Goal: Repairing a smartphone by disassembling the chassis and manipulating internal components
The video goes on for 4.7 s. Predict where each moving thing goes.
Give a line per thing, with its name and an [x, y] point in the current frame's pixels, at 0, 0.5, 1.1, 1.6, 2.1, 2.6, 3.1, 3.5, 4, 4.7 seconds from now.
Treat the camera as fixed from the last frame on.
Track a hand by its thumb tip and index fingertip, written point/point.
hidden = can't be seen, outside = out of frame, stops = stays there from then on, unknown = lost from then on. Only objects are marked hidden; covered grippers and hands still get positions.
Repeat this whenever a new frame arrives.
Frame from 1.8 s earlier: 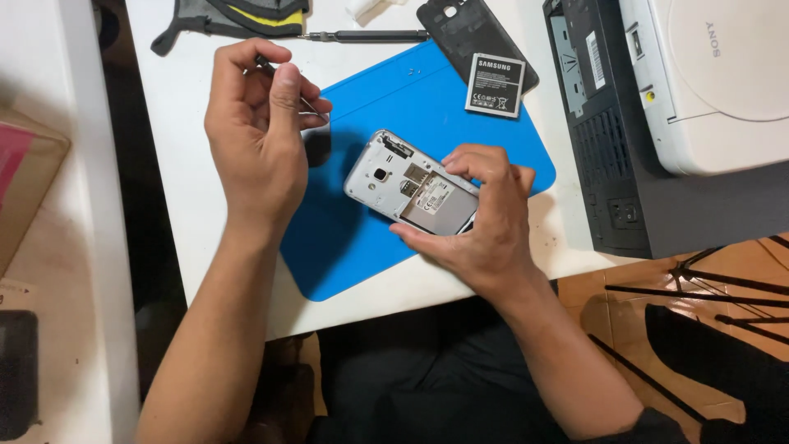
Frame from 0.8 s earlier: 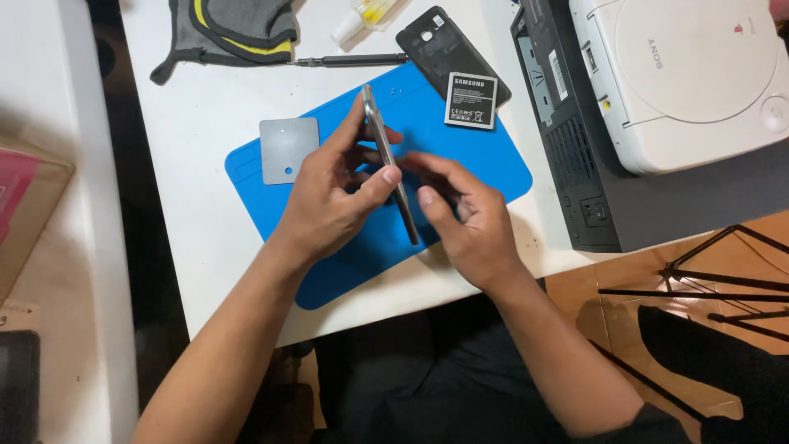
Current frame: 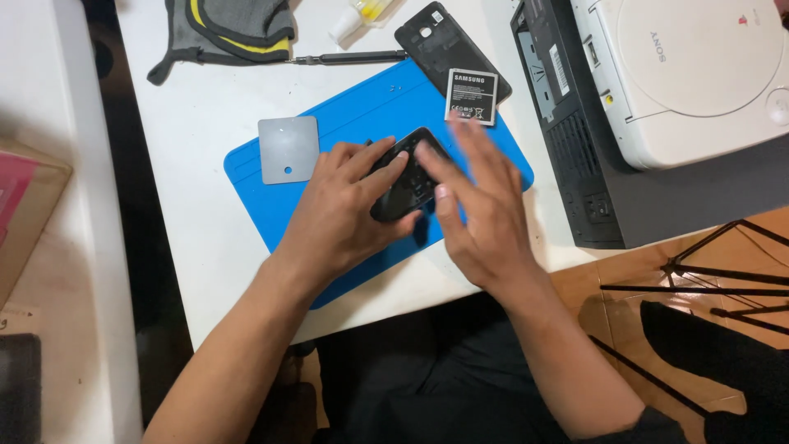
Samsung smartphone with back cover removed: [401, 179] [375, 143] [384, 205] [368, 185] [312, 187] [312, 198] [312, 202] [303, 197] stops
left hand: [416, 217]/[410, 156] [394, 182]/[374, 119] [400, 238]/[396, 192] [384, 215]/[374, 167] [274, 189]/[318, 137] [258, 188]/[323, 140] [254, 192]/[327, 148] [245, 186]/[308, 135] [243, 185]/[304, 133] [249, 186]/[313, 138]
right hand: [442, 189]/[420, 144] [490, 193]/[478, 140] [483, 194]/[464, 160] [478, 194]/[456, 166] [438, 198]/[440, 190] [430, 178]/[430, 179] [420, 166]/[422, 164] [433, 105]/[434, 112] [413, 81]/[402, 75] [427, 160]/[435, 147]

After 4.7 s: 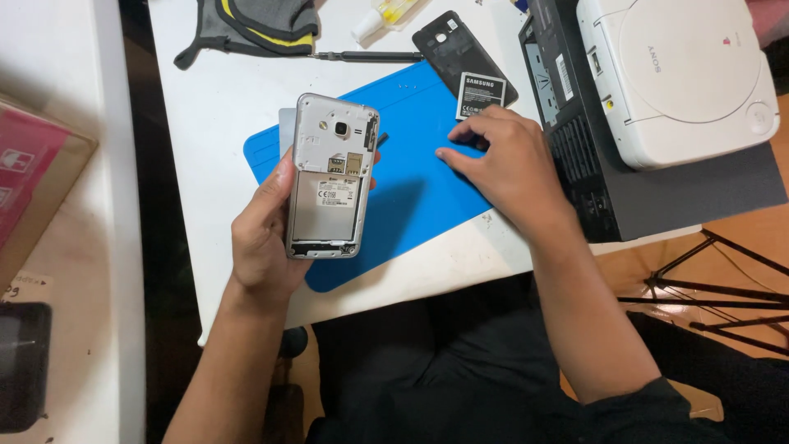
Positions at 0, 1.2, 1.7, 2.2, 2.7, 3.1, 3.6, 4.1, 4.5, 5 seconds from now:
Samsung smartphone with back cover removed: [332, 176] [327, 175] [328, 175] [332, 177] [332, 178] [331, 178] [327, 175] [335, 177] [348, 177] [274, 147]
left hand: [287, 159]/[343, 122] [285, 159]/[336, 122] [288, 157]/[338, 120] [288, 160]/[342, 124] [284, 164]/[339, 128] [282, 161]/[340, 129] [280, 157]/[331, 124] [291, 159]/[346, 130] [319, 179]/[358, 142] [237, 153]/[272, 119]
right hand: [441, 154]/[449, 142] [413, 77]/[408, 83] [456, 146]/[449, 136] [438, 124]/[432, 115] [422, 98]/[408, 91] [421, 107]/[404, 103] [374, 169]/[368, 154] [392, 145]/[378, 118] [397, 131]/[397, 128] [337, 251]/[334, 245]

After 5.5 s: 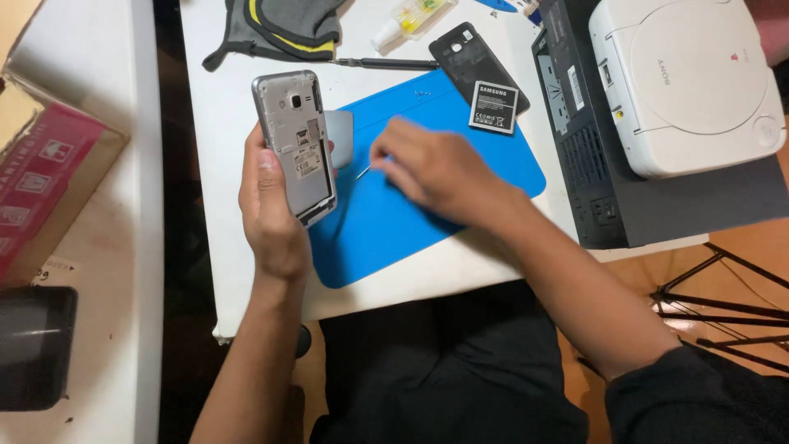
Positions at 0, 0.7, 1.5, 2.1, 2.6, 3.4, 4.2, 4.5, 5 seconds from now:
Samsung smartphone with back cover removed: [296, 147] [299, 151] [441, 168] [400, 121] [399, 125] [354, 105] [431, 157] [443, 186] [440, 183]
small black-handled screwdriver: [367, 169] [367, 169] [367, 169] [367, 169] [367, 169] [367, 169] [367, 169] [367, 169] [395, 121]
left hand: [265, 153]/[288, 113] [268, 160]/[279, 105] [455, 193]/[466, 165] [374, 109]/[397, 86] [367, 113]/[375, 86] [320, 100]/[323, 71] [404, 140]/[411, 116] [393, 153]/[384, 128] [396, 124]/[391, 114]
right hand: [377, 166]/[378, 161] [444, 78]/[433, 75] [523, 137]/[506, 130] [504, 142]/[494, 131] [468, 141]/[469, 130] [438, 73]/[438, 78] [431, 177]/[457, 90] [460, 184]/[464, 131] [454, 180]/[446, 147]

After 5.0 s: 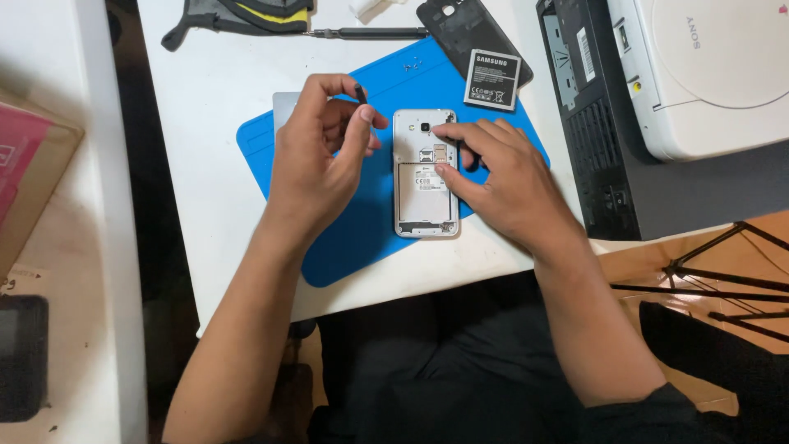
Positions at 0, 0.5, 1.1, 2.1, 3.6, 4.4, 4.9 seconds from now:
Samsung smartphone with back cover removed: [427, 173] [426, 173] [426, 172] [425, 174] [421, 156] stops
small black-handled screwdriver: [366, 109] [385, 125] [403, 136] [370, 119] [374, 191] [388, 194] [387, 196]
left hand: [370, 111]/[364, 99] [386, 131]/[391, 105] [417, 146]/[394, 134] [392, 117]/[372, 110] [388, 196]/[379, 181] [386, 200]/[398, 166] [388, 200]/[404, 167]
right hand: [442, 168]/[433, 132] [440, 171]/[432, 131] [436, 171]/[430, 132] [406, 165]/[406, 132] [402, 221]/[397, 203] [401, 223]/[405, 207] [401, 224]/[403, 206]

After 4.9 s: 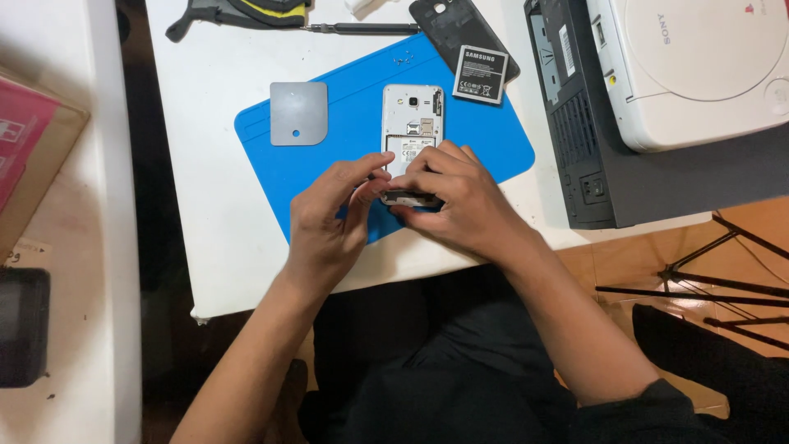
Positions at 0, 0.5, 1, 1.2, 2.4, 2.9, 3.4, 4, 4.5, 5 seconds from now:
Samsung smartphone with back cover removed: [412, 146] [411, 146] [412, 146] [412, 145] [413, 147] [424, 133] [423, 136] [417, 151] [400, 94] [392, 110]
left hand: [374, 183]/[388, 149] [387, 187]/[393, 154] [378, 181]/[385, 155] [379, 182]/[389, 156] [374, 182]/[380, 142] [350, 147]/[346, 122] [407, 176]/[422, 75] [413, 190]/[414, 126] [397, 132]/[386, 88] [368, 117]/[402, 146]
right hand: [388, 208]/[390, 190] [391, 206]/[389, 193] [389, 206]/[395, 191] [387, 207]/[393, 190] [392, 205]/[398, 193] [410, 197]/[410, 173] [492, 119]/[478, 107] [501, 122]/[486, 98] [493, 127]/[486, 102] [469, 135]/[471, 127]

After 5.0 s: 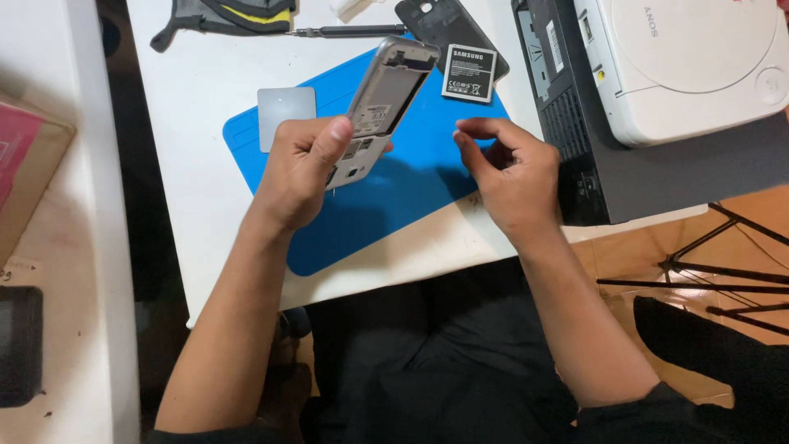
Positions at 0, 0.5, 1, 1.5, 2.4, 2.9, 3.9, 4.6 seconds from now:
Samsung smartphone with back cover removed: [376, 113] [384, 127] [417, 146] [425, 151] [348, 89] [319, 69] [343, 137] [362, 132]
left hand: [351, 122]/[388, 149] [354, 122]/[397, 164] [416, 180]/[418, 131] [425, 192]/[419, 128] [359, 122]/[330, 73] [319, 102]/[317, 71] [312, 113]/[339, 124] [359, 136]/[374, 74]
right hand: [458, 135]/[460, 127] [441, 93]/[448, 71] [465, 97]/[460, 88] [468, 106]/[476, 99] [416, 151]/[412, 141] [394, 145]/[390, 124] [389, 45]/[380, 32] [381, 84]/[380, 56]

